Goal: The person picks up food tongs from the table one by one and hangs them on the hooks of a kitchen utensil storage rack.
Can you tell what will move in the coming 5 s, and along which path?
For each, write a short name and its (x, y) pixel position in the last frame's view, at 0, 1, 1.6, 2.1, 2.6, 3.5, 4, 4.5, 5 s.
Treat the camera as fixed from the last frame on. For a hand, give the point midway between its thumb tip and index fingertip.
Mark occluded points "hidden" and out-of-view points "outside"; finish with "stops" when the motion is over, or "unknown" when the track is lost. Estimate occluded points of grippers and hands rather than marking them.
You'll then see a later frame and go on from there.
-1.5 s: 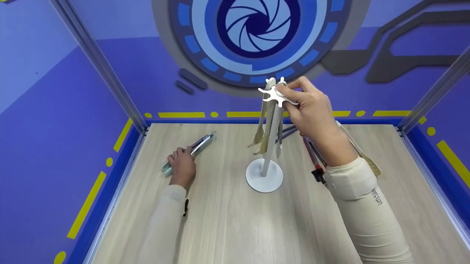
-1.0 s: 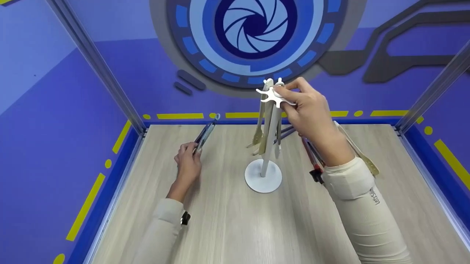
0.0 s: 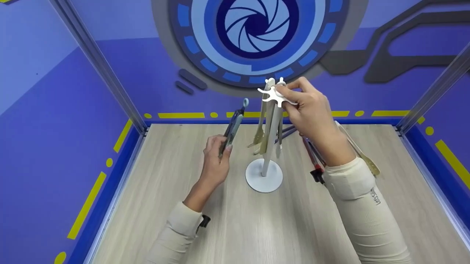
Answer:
teal-tipped metal tongs: (232, 130) (247, 119) (252, 121) (256, 121) (263, 124) (266, 132) (263, 131) (261, 138) (261, 138)
left hand: (234, 147) (245, 139) (248, 140) (253, 141) (259, 141) (260, 142) (260, 141) (248, 153) (228, 171)
right hand: (280, 96) (280, 97) (280, 96) (279, 96) (279, 97) (282, 98) (309, 104) (322, 140) (340, 168)

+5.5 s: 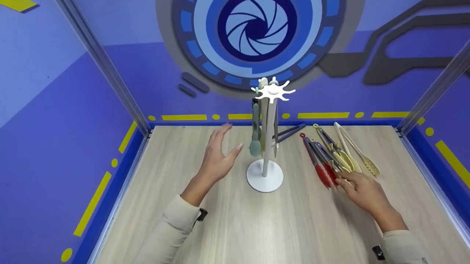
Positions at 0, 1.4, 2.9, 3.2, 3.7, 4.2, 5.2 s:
left hand: (240, 137) (279, 100) (280, 101) (282, 101) stops
right hand: (339, 179) (320, 177) (285, 147) (289, 145) (287, 143) (288, 141) (293, 142)

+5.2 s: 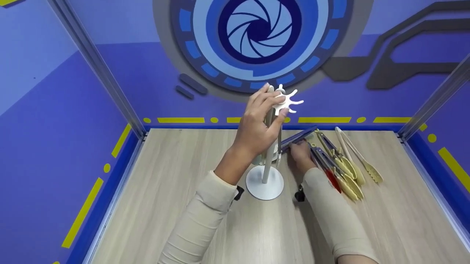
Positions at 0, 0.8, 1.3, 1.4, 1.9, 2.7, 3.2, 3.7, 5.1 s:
navy tongs with gray tips: (295, 139) (298, 134) (304, 133) (303, 133) (305, 129) (301, 122) (299, 123) (298, 125) (299, 127)
right hand: (294, 147) (300, 132) (303, 130) (303, 130) (304, 124) (299, 118) (297, 119) (293, 122) (296, 130)

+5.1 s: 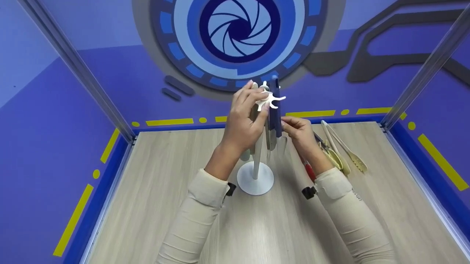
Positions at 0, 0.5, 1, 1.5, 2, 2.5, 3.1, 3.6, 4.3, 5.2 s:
navy tongs with gray tips: (277, 120) (274, 119) (265, 120) stops
red tongs: (308, 168) (308, 168) (308, 168) (308, 168) (308, 168) (300, 157) (297, 156) (292, 152) (293, 150) (264, 144)
white rotating utensil rack: (259, 143) (258, 143) (258, 143) (258, 144) (259, 144) (258, 156) (257, 151) (257, 146) stops
right hand: (280, 124) (285, 124) (296, 125) (305, 142) (307, 156) (307, 158) (305, 160) (306, 161) (303, 151) (296, 134)

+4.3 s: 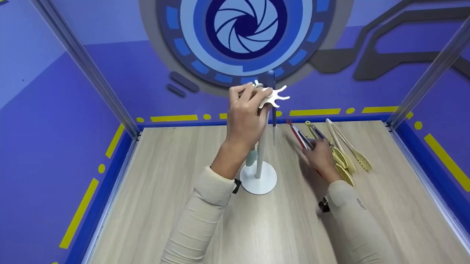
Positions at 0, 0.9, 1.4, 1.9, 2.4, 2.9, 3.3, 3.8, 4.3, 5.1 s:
red tongs: (305, 143) (299, 129) (299, 124) (296, 122) (294, 121) (291, 121) (286, 122) (283, 124) (278, 123) (276, 125)
right hand: (307, 149) (301, 132) (302, 129) (300, 126) (299, 125) (295, 126) (289, 129) (284, 131) (280, 130) (278, 133)

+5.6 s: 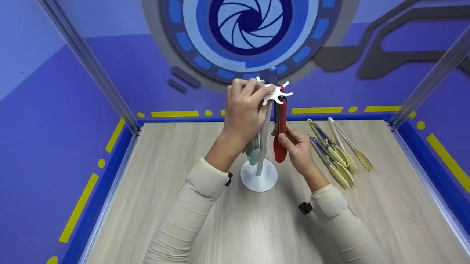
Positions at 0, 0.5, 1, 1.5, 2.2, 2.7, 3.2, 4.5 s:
right hand: (281, 129) (285, 132) (283, 134) (311, 131) (322, 139) (321, 153) stops

